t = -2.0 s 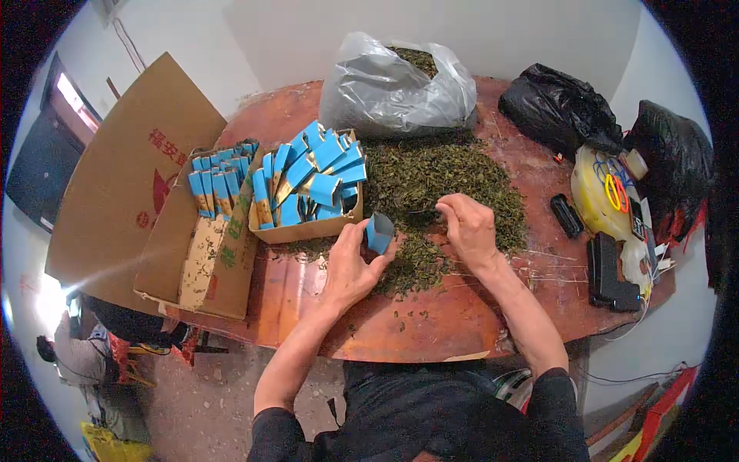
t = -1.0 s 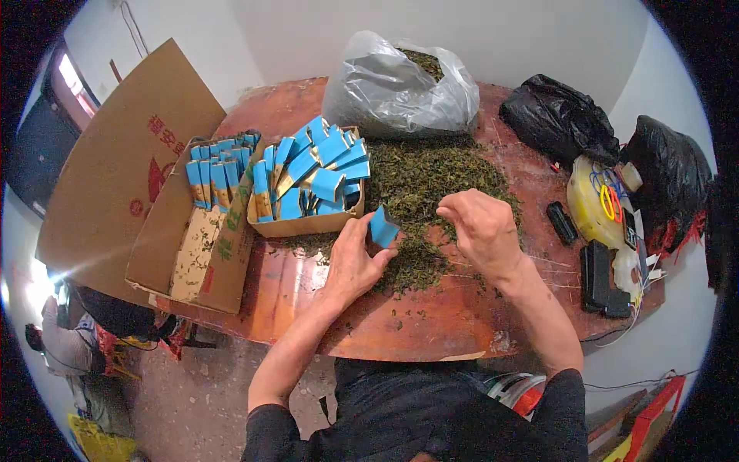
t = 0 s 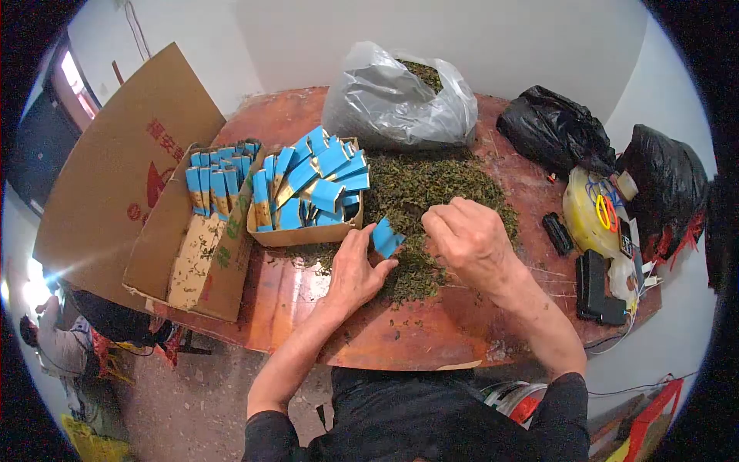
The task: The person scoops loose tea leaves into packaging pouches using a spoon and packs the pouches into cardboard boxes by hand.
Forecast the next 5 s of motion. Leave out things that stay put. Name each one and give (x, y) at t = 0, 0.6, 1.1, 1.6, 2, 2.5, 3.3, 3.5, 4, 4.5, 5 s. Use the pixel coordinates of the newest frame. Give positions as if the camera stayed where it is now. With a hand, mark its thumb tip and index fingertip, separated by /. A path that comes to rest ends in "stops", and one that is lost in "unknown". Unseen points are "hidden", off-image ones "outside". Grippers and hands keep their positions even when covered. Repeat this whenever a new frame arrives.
metal spoon: (418, 217) (422, 213) (419, 216) (446, 250) (424, 230) (426, 226) (426, 223) (424, 223) (421, 220) (418, 217) (416, 217)
right hand: (439, 238)/(435, 224) (443, 232)/(443, 221) (442, 237)/(441, 228) (455, 247)/(468, 251) (431, 227)/(438, 228) (439, 226)/(441, 225) (450, 222)/(453, 221) (447, 223)/(450, 223) (441, 230)/(441, 226) (439, 233)/(436, 224) (440, 236)/(436, 224)

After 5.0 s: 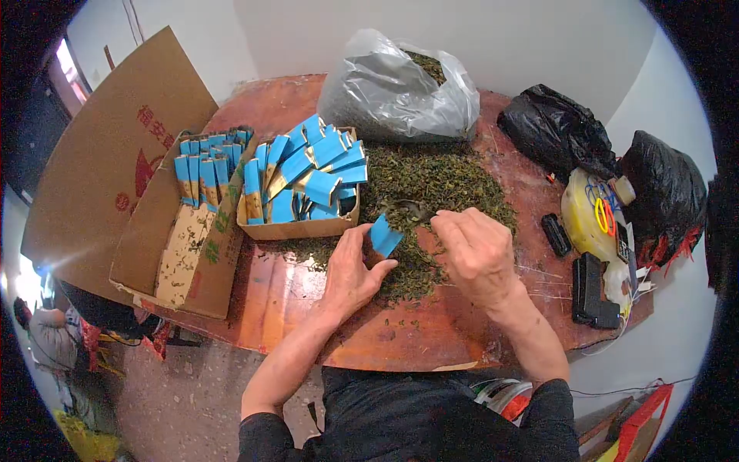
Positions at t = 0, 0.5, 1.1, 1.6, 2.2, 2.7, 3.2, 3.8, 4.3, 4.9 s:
metal spoon: (419, 216) (424, 208) (418, 213) (411, 221) (409, 222) (434, 236) (436, 241) (436, 246) (432, 243) (431, 243)
blue and gold tea pouch: (383, 238) (383, 238) (382, 239) (382, 238) (376, 241) (360, 252) (299, 242) (178, 184) (184, 167) (185, 169)
left hand: (392, 264)/(369, 227) (393, 264)/(369, 227) (391, 264)/(367, 226) (389, 262)/(367, 227) (386, 261)/(365, 227) (371, 269)/(350, 234) (324, 269)/(298, 224) (195, 202)/(181, 196) (207, 201)/(193, 192) (206, 201)/(194, 191)
right hand: (443, 236)/(441, 224) (448, 230)/(450, 222) (442, 242)/(440, 223) (437, 250)/(433, 232) (446, 245)/(439, 233) (460, 244)/(460, 240) (458, 247)/(459, 246) stops

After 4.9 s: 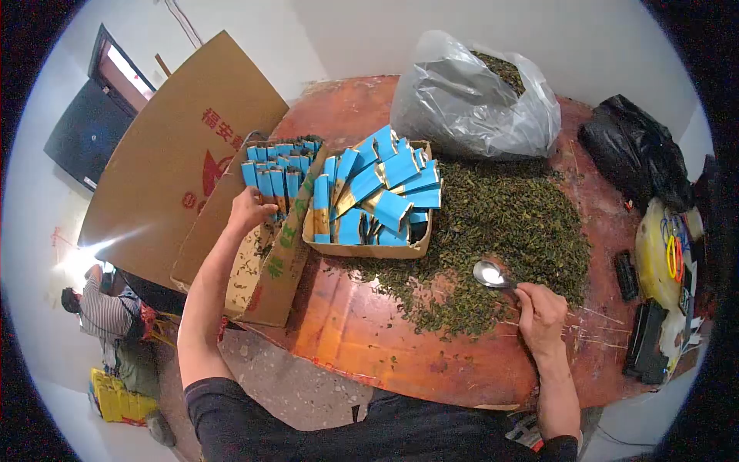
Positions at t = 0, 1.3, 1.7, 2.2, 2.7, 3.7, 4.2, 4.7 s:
metal spoon: (499, 278) (501, 285) (499, 284) (470, 321) (470, 328) (487, 262) (497, 279) (497, 279)
blue and gold tea pouch: (389, 209) (391, 203) (393, 191) (380, 237) (393, 297) (405, 293) stops
left hand: (274, 208)/(262, 196) (380, 223)/(395, 186) (397, 209)/(392, 169) (407, 257)/(390, 216) (411, 315)/(396, 280) (421, 310)/(408, 281) (420, 309)/(405, 280) (413, 307)/(405, 275)
right hand: (521, 291)/(522, 289) (518, 296)/(522, 297) (516, 295)/(519, 294) (500, 326)/(502, 326) (498, 321)/(492, 327) (503, 267)/(507, 262) outside outside

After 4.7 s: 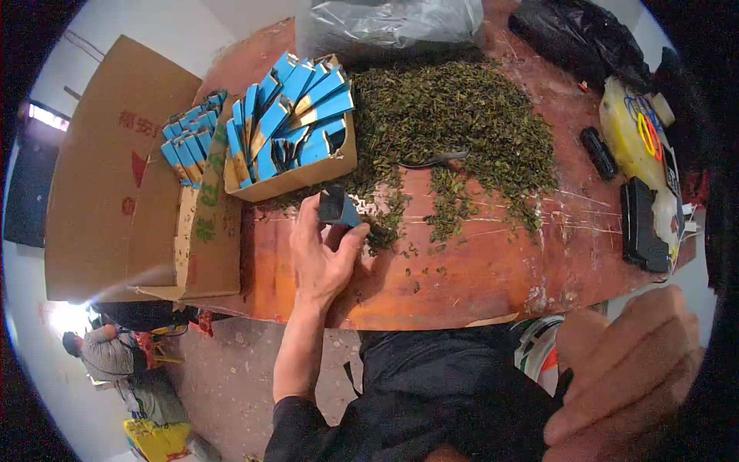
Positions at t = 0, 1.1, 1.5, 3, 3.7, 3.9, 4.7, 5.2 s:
metal spoon: (435, 161) (435, 161) (435, 161) (432, 159) (426, 158) (425, 155) (461, 136) (471, 130)
blue and gold tea pouch: (337, 210) (338, 211) (341, 208) (347, 207) (348, 206) (348, 205) (392, 173) (394, 167)
left hand: (356, 226)/(335, 192) (363, 224)/(338, 201) (368, 226)/(344, 202) (370, 227)/(343, 195) (371, 228)/(347, 197) (372, 228)/(348, 196) (397, 207)/(373, 166) (401, 201)/(377, 161)
right hand: outside outside outside (452, 155)/(454, 147) (439, 151)/(443, 151) (439, 148)/(442, 147) (478, 129)/(477, 129) (495, 124)/(498, 123)

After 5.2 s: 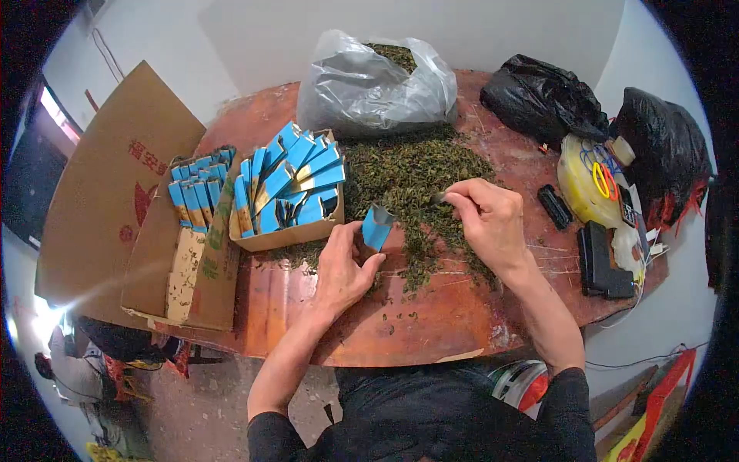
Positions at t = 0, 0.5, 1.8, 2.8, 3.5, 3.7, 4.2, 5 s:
metal spoon: (435, 200) (426, 202) (407, 189) (416, 195) (418, 217) (408, 216) (414, 213) (416, 209)
right hand: (453, 195)/(454, 194) (440, 197)/(443, 195) (429, 208)/(433, 206) (444, 208)/(450, 208) (429, 214)/(437, 219) (416, 209)/(423, 210) (429, 205)/(431, 205) (443, 201)/(447, 200)

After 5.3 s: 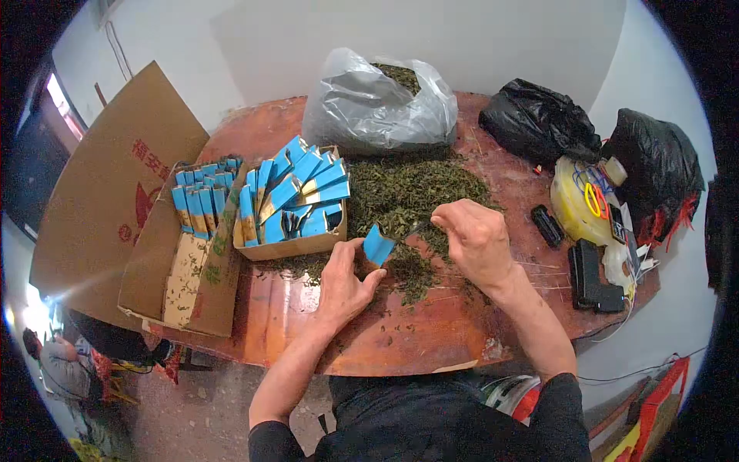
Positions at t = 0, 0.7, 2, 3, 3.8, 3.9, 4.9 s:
metal spoon: (420, 223) (411, 216) (398, 229) (403, 232) (409, 234) (412, 234) (421, 239)
right hand: (437, 222)/(442, 219) (432, 237)/(429, 224) (428, 248)/(423, 237) (438, 246)/(438, 244) (443, 250)/(441, 247) (441, 249)/(440, 246) (447, 245)/(446, 244)

